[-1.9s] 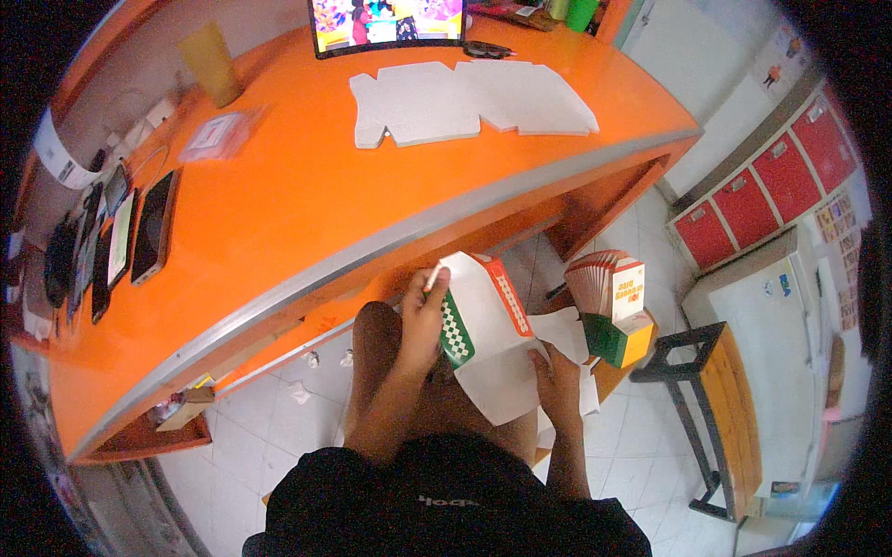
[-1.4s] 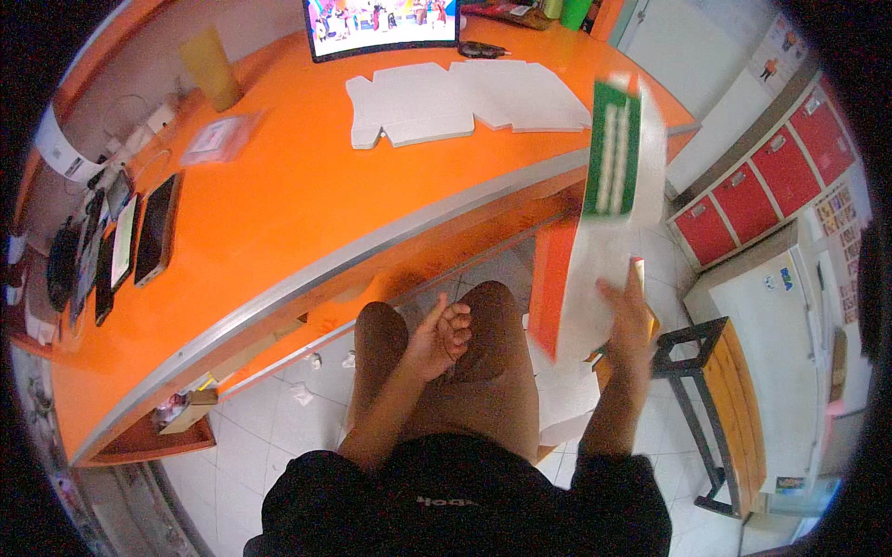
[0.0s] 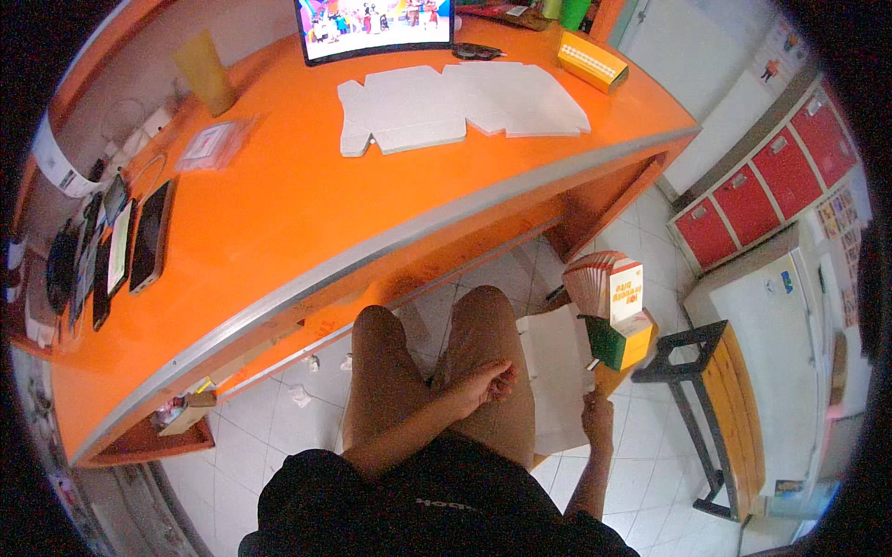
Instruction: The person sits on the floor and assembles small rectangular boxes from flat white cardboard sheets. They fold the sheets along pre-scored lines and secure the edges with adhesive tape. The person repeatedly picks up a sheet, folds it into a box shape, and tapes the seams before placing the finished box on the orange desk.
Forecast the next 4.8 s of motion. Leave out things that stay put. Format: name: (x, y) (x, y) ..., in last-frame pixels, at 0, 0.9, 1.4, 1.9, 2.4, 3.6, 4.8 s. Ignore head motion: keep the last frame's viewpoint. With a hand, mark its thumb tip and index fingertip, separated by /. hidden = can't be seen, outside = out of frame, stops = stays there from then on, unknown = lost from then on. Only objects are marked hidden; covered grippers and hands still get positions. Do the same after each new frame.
printed cardboard food box: (555, 379) (500, 393) (489, 373) (540, 396) (584, 342) (598, 363) (618, 368)
left hand: (505, 363)/(513, 374) (543, 385)/(539, 360) (537, 385)/(533, 355) (520, 365)/(509, 333) (520, 371)/(536, 342) (528, 372)/(529, 355) (545, 389)/(545, 351)
right hand: (586, 398)/(596, 384) (569, 376)/(565, 379) (566, 385)/(563, 381) (592, 370)/(591, 364) (550, 360)/(560, 340) (556, 382)/(567, 364) (547, 390)/(560, 372)

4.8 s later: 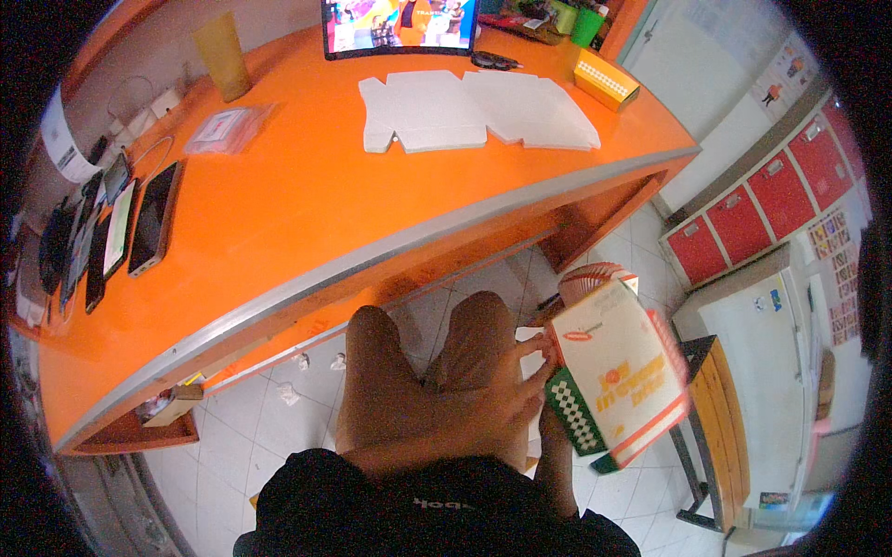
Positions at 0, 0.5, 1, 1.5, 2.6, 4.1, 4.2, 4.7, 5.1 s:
printed cardboard food box: (613, 373) (497, 391) (537, 334) (558, 327) (543, 347) (474, 323) (476, 328) (474, 313) (524, 345)
left hand: (548, 390)/(548, 354) (496, 352)/(510, 315) (513, 347)/(512, 301) (521, 358)/(523, 328) (505, 339)/(504, 332) (525, 359)/(530, 343) (525, 359)/(530, 343) (522, 347)/(523, 329) (517, 371)/(522, 365)
right hand: (541, 395)/(554, 377) (532, 351)/(535, 336) (524, 343)/(526, 329) (535, 348)/(538, 348) (518, 363)/(524, 352) (538, 356)/(542, 345) (538, 356)/(543, 345) (528, 359)/(530, 342) (564, 349)/(564, 332)

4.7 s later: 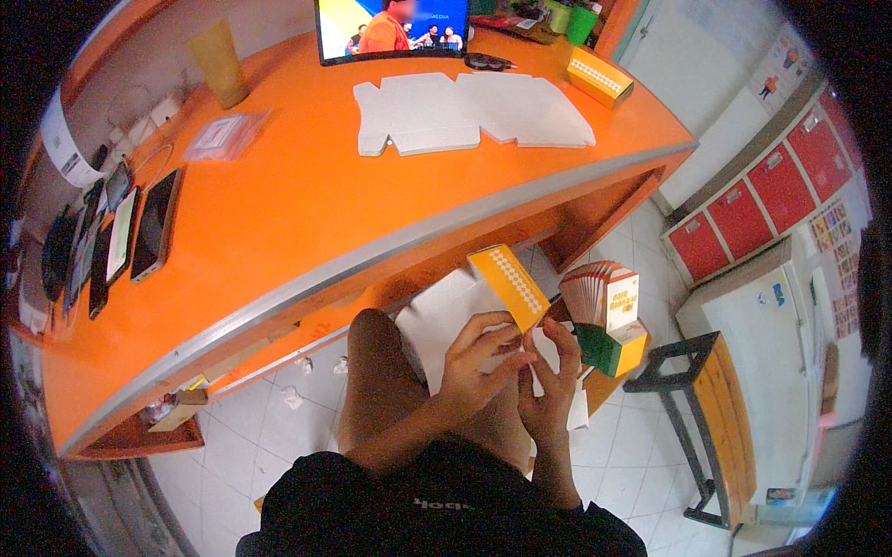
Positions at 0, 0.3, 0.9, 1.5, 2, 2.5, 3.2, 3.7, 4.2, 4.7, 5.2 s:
printed cardboard food box: (474, 313) (525, 345) (517, 351) (484, 319) (484, 319) (497, 333) (531, 357) (549, 336) (564, 329) (539, 321) (473, 339)
left hand: (522, 347)/(523, 328) (517, 371)/(523, 365) (519, 351)/(521, 331) (519, 355)/(522, 330) (525, 362)/(533, 332) (534, 364)/(534, 339) (486, 325)/(486, 314) (520, 360)/(523, 344) (532, 367)/(533, 349) (534, 357)/(521, 319) (441, 276)/(438, 281)
right hand: (529, 359)/(531, 341) (566, 348)/(566, 332) (555, 352)/(560, 352) (531, 350)/(535, 343) (538, 355)/(542, 346) (534, 351)/(546, 336) (565, 354)/(570, 348) (553, 344)/(563, 340) (541, 353)/(550, 348) (527, 355)/(537, 345) (515, 376)/(522, 365)

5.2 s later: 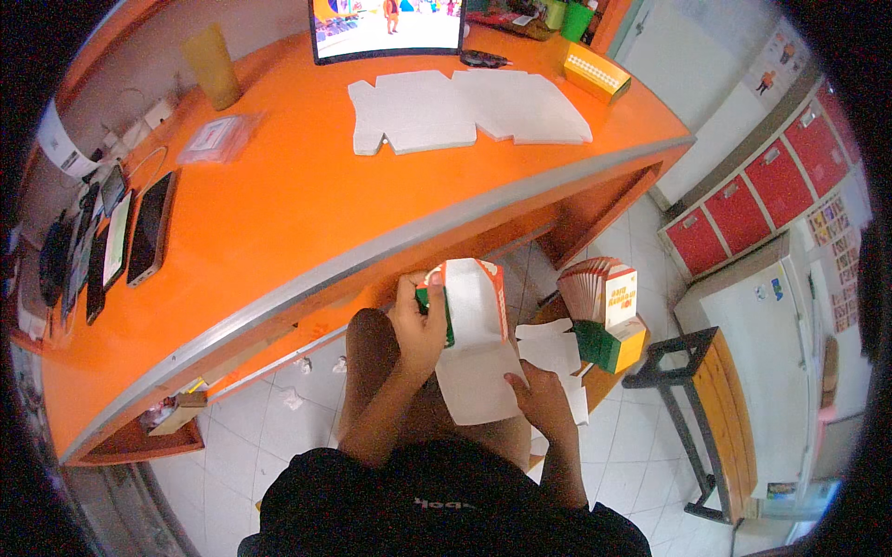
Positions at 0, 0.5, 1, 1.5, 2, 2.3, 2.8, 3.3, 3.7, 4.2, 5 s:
printed cardboard food box: (471, 337) (514, 335) (615, 90) (613, 99) stops
printed cardboard food box: (555, 359) (555, 359) (555, 359) (555, 359) (553, 385) (551, 384) (560, 384) (551, 381) (553, 381) (567, 382) (556, 388)
left hand: (438, 275)/(436, 280) (459, 301)/(478, 316) (470, 313)/(489, 324) (482, 324)/(494, 334) (489, 329)/(500, 340) (501, 336)/(511, 346) (503, 339)/(513, 351) (505, 340)/(515, 353) (505, 342)/(516, 354) (507, 346)/(518, 353) (511, 346)/(521, 359)
right hand: (514, 374)/(520, 363) (571, 350)/(575, 333) (669, 131)/(657, 133) (556, 401)/(586, 389) (584, 399)/(597, 390) (573, 403)/(586, 392) (587, 396)/(593, 384) (571, 408)/(586, 397) (573, 410)/(588, 400) (601, 394)/(609, 379) (577, 405)/(588, 393)

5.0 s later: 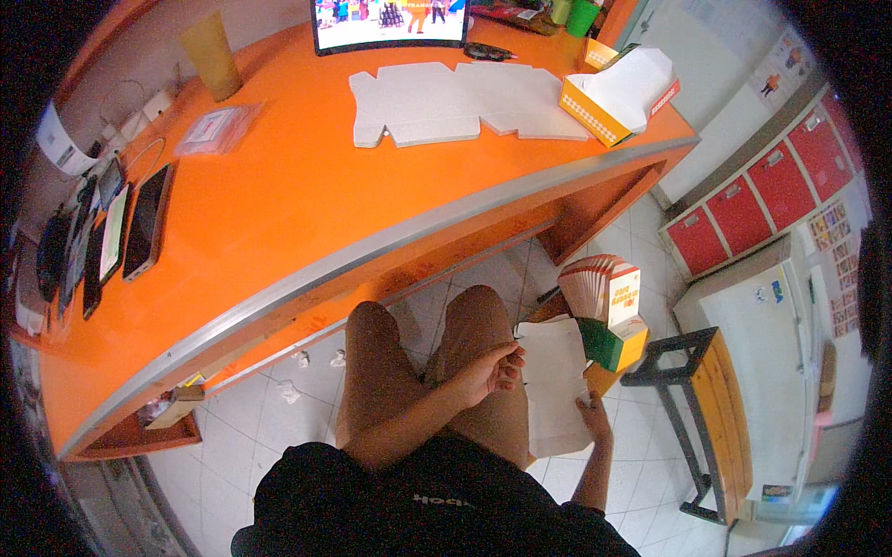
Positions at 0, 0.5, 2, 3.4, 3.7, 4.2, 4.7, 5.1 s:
printed cardboard food box: (555, 386) (511, 344) (486, 338) (571, 381) (594, 347) (581, 372) (608, 333) (526, 359)
left hand: (510, 342)/(521, 356) (548, 367)/(541, 352) (502, 367)/(487, 334) (503, 343)/(510, 333) (505, 350)/(510, 337) (505, 357)/(508, 342) (533, 381)/(529, 332) (476, 329)/(484, 301)
right hand: (575, 402)/(587, 391) (575, 394)/(568, 376) (550, 375)/(560, 366) (536, 377)/(556, 363) (529, 371)/(546, 357) (542, 376)/(553, 361) (530, 375)/(537, 360) (523, 390)/(512, 384)

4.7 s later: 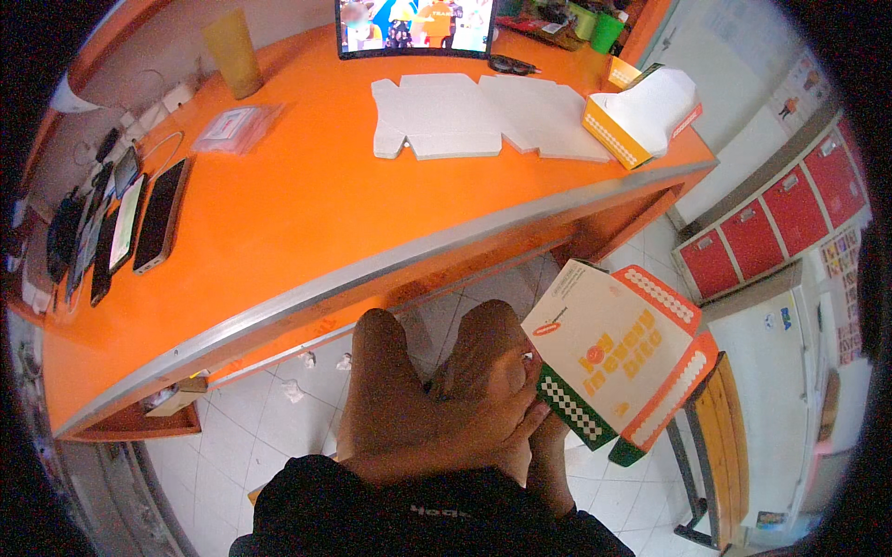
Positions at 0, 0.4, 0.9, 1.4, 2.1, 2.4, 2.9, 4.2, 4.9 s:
printed cardboard food box: (617, 359) (534, 378) (538, 356) (546, 359) (564, 341) (517, 365) (478, 345) (478, 316) (493, 347)
left hand: (539, 401)/(539, 353) (486, 346)/(496, 318) (507, 366)/(533, 333) (515, 351)/(518, 338) (532, 373)/(538, 346) (488, 330)/(483, 325) (510, 352)/(508, 332) (518, 354)/(517, 339) (507, 358)/(507, 345)
right hand: (536, 393)/(544, 379) (528, 409)/(518, 402) (558, 338)/(556, 332) (533, 356)/(537, 345) (540, 363)/(543, 355) (566, 363)/(590, 350) (523, 349)/(527, 338) (521, 362)/(524, 354) (517, 361)/(515, 340)

